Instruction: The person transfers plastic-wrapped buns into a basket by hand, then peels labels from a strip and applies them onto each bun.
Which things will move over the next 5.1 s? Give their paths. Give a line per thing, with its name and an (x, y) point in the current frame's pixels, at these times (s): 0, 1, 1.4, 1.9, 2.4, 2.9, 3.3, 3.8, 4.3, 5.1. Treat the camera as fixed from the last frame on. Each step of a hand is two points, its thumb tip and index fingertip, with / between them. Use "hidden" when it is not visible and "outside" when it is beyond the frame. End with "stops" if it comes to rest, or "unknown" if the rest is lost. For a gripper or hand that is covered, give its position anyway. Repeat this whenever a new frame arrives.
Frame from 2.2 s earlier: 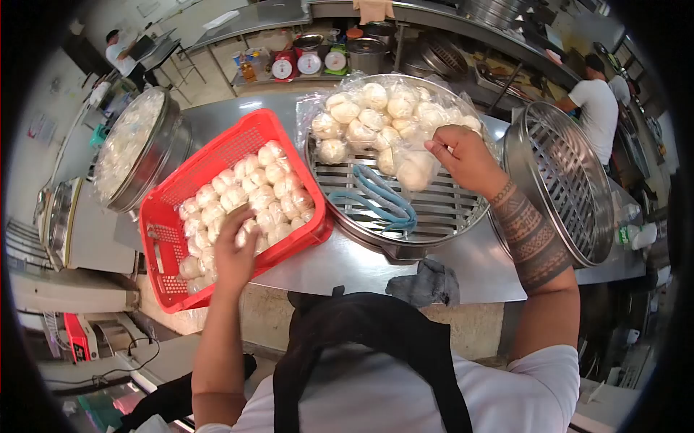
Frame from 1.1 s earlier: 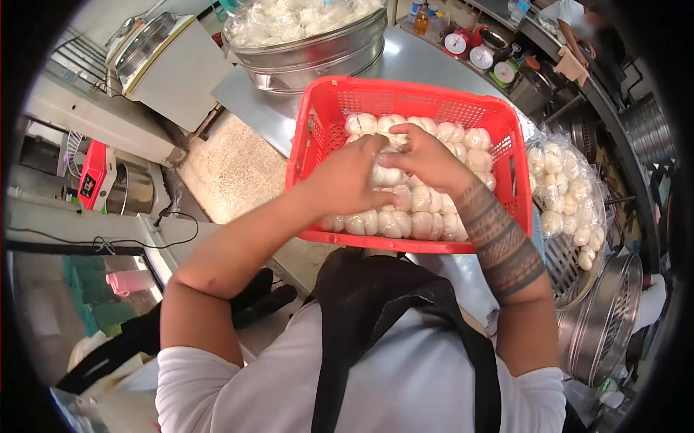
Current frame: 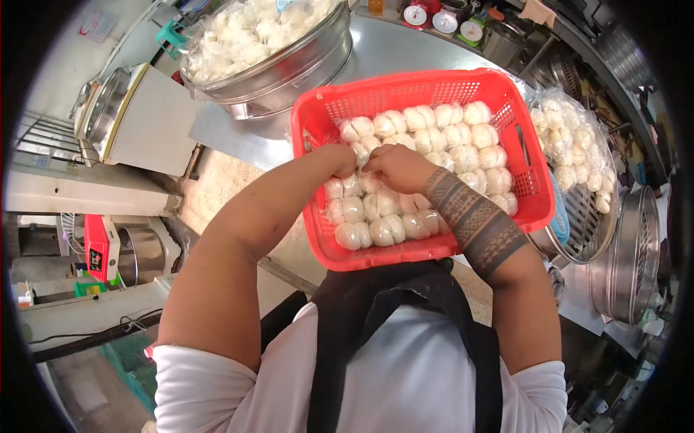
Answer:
plastic-wrapped white bun: (354, 171) (366, 154) (343, 181) stops
plastic-wrapped white bun: hidden (632, 220) (625, 209) (623, 203) (627, 237) (466, 208) (369, 149) (349, 131) (341, 160) (362, 155)
left hand: (339, 171)/(339, 171) (376, 144)/(343, 123) (361, 135)/(334, 121) (388, 184)/(376, 170) (601, 250)/(601, 188) (444, 161)/(458, 165) (387, 159)/(364, 128) (338, 146)/(332, 131) (344, 159)/(340, 159) (362, 168)/(349, 157)
right hand: (376, 174)/(368, 171) (548, 238)/(548, 226) (607, 206)/(608, 198) (634, 188)/(634, 191) (631, 196)/(629, 192) (477, 216)/(464, 191) (364, 147)/(366, 117) (366, 155)/(357, 147) (377, 149)/(366, 145) (505, 197)/(501, 188)

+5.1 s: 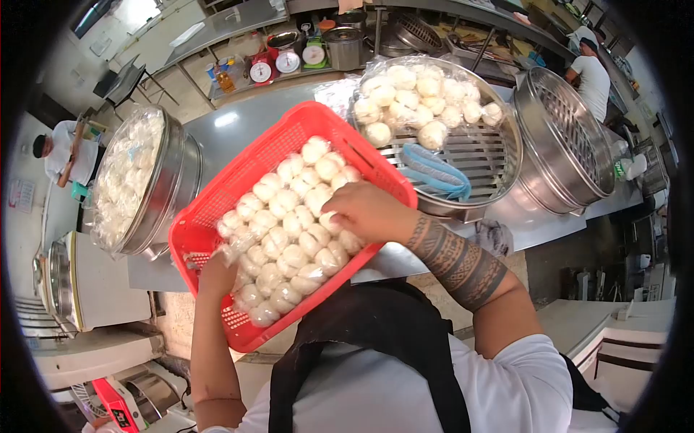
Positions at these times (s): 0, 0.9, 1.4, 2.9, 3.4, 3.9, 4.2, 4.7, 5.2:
plastic-wrapped white bun: hidden (418, 84) (376, 179) (208, 243) (212, 226) stops
blue-backed label strip: (435, 173) (435, 173) (435, 173) (435, 173) (435, 173) (435, 173) (435, 173) (424, 164) (447, 154)
left hand: (236, 260)/(226, 256) (276, 269)/(261, 253) (396, 176)/(365, 151) (177, 244)/(174, 239) (200, 286)/(176, 273) (205, 292)/(193, 268) (209, 287)/(188, 272) (346, 277)/(336, 264) (443, 196)/(438, 183)
right hand: (337, 219)/(330, 212) (427, 55)/(428, 54) (351, 137)/(352, 129) (204, 242)/(216, 237) (247, 288)/(249, 279) (411, 203)/(409, 196) (465, 179)/(463, 177) (432, 193)/(434, 187) (450, 135)/(448, 144)

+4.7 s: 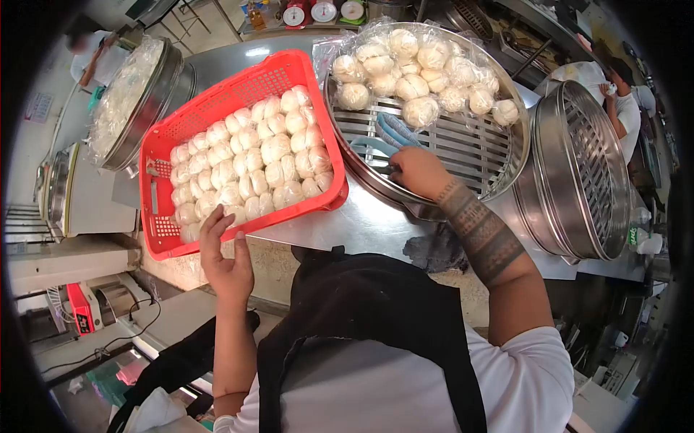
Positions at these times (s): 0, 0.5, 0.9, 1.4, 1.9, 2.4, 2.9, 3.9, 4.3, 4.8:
blue-backed label strip: (390, 139) (394, 129) (370, 129) (310, 157) (352, 104) (314, 112) (264, 205) (264, 211) (230, 220) (187, 236)
small white printed label: hidden hidden hidden hidden hidden hidden hidden (266, 184) (239, 194) (199, 219)
left hand: (240, 233)/(231, 217) (358, 176)/(357, 158) (333, 74)/(359, 76) (251, 63)/(267, 63) (198, 70)/(210, 61) (242, 73)/(257, 45) (167, 158)/(179, 146) (260, 224)/(270, 217) (235, 213)/(242, 207) (189, 228)/(193, 219)
right hand: (390, 172)/(396, 167) (399, 105)/(400, 116) (357, 114)/(372, 125) (369, 246)/(381, 240) (515, 180)/(513, 176) (372, 128)/(383, 71) (367, 250)/(378, 243) (261, 191)/(264, 176) (230, 211)/(227, 194) (185, 222)/(186, 212)

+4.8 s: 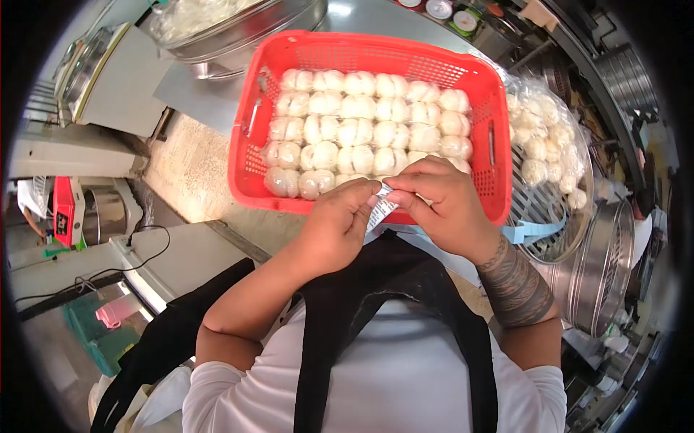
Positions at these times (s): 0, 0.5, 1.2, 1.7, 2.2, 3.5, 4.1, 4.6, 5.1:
blue-backed label strip: (380, 214) (302, 187) (302, 190) (309, 183) (344, 187) (277, 200) (286, 194) (290, 198) (367, 222)
small white printed label: (385, 195) (315, 105) (295, 78) stops
small white printed label: hidden hidden hidden hidden (359, 166) (287, 172) (292, 95) (287, 104) (290, 103)
left hand: (370, 200)/(378, 191) (295, 175)/(306, 164) (298, 187)/(303, 173) (310, 177)/(313, 175) (335, 186)/(340, 182) (274, 177)/(282, 172) (282, 184)/(286, 176) (287, 185)/(290, 182) (363, 206)/(362, 209)
right hand: (395, 200)/(394, 186) (313, 99)/(316, 99) (294, 89)/(295, 86) (300, 156)/(302, 156) (384, 119)/(384, 116) (279, 164)/(280, 163) (291, 99)/(293, 94) (277, 124)/(277, 99) (378, 195)/(359, 183)

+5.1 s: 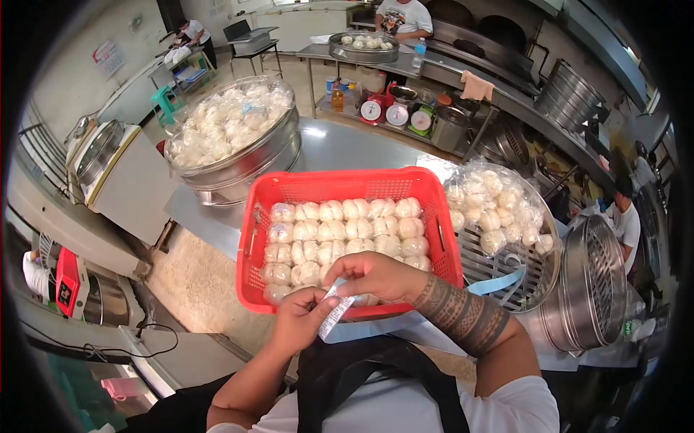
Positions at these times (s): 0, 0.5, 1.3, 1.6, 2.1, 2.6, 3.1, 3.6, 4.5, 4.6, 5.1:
blue-backed label strip: (336, 311) (409, 328) (356, 323) (313, 310) (277, 299) (283, 291) (290, 289) (300, 299) (358, 330) (374, 323) (416, 306)
small white printed label: hidden hidden (356, 306) (317, 294) (285, 282) (292, 264) (273, 252) stops
left hand: (333, 301)/(333, 304) (392, 326)/(392, 319) (355, 315)/(358, 311) (310, 298)/(316, 297) (277, 284)/(281, 282) (281, 288)/(282, 283) (290, 298)/(289, 294) (299, 293)/(300, 295) (353, 321)/(354, 321) (370, 318)/(370, 315) (404, 318)/(404, 313)
right hand: (337, 290)/(326, 285) (418, 304)/(412, 296) (360, 321)/(358, 304) (318, 298)/(316, 290) (282, 282)/(280, 275) (285, 265)/(287, 263) (275, 257)/(273, 252) (299, 258)/(294, 255) (350, 310)/(330, 306) (373, 305)/(366, 300) (436, 278)/(434, 264)

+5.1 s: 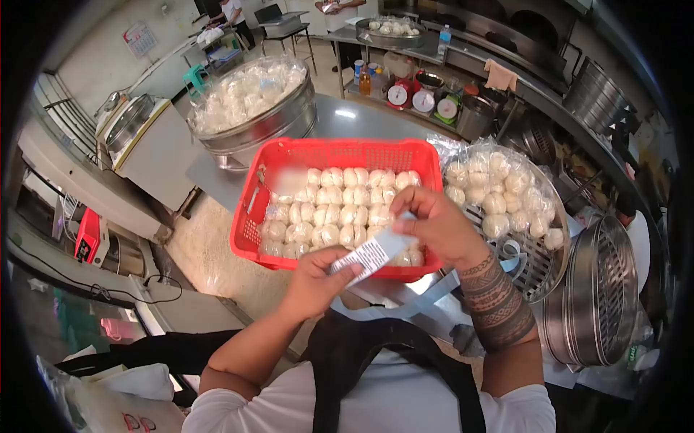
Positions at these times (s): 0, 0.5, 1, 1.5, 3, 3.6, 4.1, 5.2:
blue-backed label strip: (371, 257) (324, 245) (276, 258) (273, 271) (305, 261) (276, 275) (245, 261) (321, 264)
small white printed label: (374, 252) (332, 226) (288, 248) (268, 222) (270, 229) stops
left hand: (359, 268)/(361, 264) (326, 250)/(332, 246) (282, 253)/(287, 250) (273, 268)/(280, 270) (307, 262)/(312, 256) (278, 270)/(286, 266) (249, 261)/(253, 256) (319, 259)/(322, 255)
right hand: (393, 229)/(392, 213) (339, 262)/(337, 238) (287, 246)/(286, 243) (262, 213)/(262, 211) (325, 237)/(325, 218) (284, 268)/(280, 256) (252, 253)/(248, 246) (329, 252)/(328, 248)

